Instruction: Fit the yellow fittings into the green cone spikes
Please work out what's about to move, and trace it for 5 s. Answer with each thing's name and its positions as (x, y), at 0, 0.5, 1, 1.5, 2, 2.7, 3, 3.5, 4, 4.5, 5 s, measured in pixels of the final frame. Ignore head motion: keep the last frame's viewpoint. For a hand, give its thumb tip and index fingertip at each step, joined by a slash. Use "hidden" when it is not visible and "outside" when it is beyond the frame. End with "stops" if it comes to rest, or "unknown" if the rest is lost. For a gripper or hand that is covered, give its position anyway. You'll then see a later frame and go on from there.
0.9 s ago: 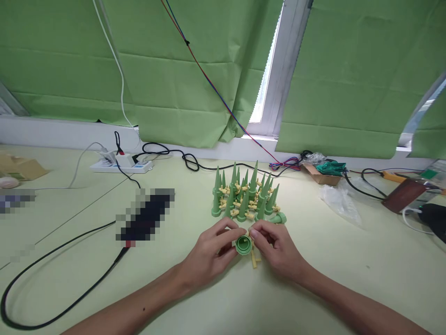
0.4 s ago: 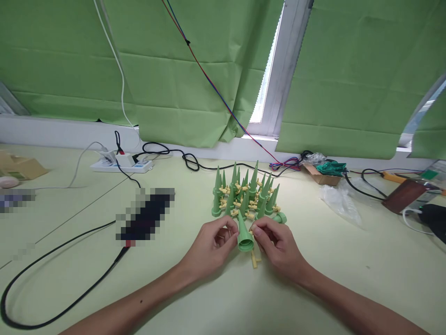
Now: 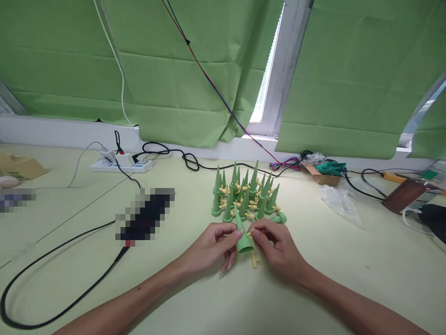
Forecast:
yellow valve fitting: (249, 234) (250, 236) (249, 234) (249, 233) (249, 236) (249, 232) (249, 233) (249, 237) (247, 235) (244, 247) (244, 246)
left hand: (245, 229)/(237, 249) (245, 240)/(237, 252) (238, 245)/(250, 236) (240, 242)/(251, 238) (249, 240)/(243, 252) (241, 244)/(250, 241) (239, 246)/(252, 238) (247, 241)/(248, 250) (245, 229)/(242, 243) (244, 229)/(237, 253) (245, 228)/(237, 252)
right hand: (253, 231)/(251, 242) (251, 233)/(253, 244) (248, 229)/(254, 244) (247, 229)/(253, 243) (250, 233)/(252, 246) (249, 228)/(255, 243) (248, 229)/(254, 243) (250, 235)/(253, 247) (244, 239)/(250, 245) (240, 250)/(248, 257) (240, 249)/(247, 258)

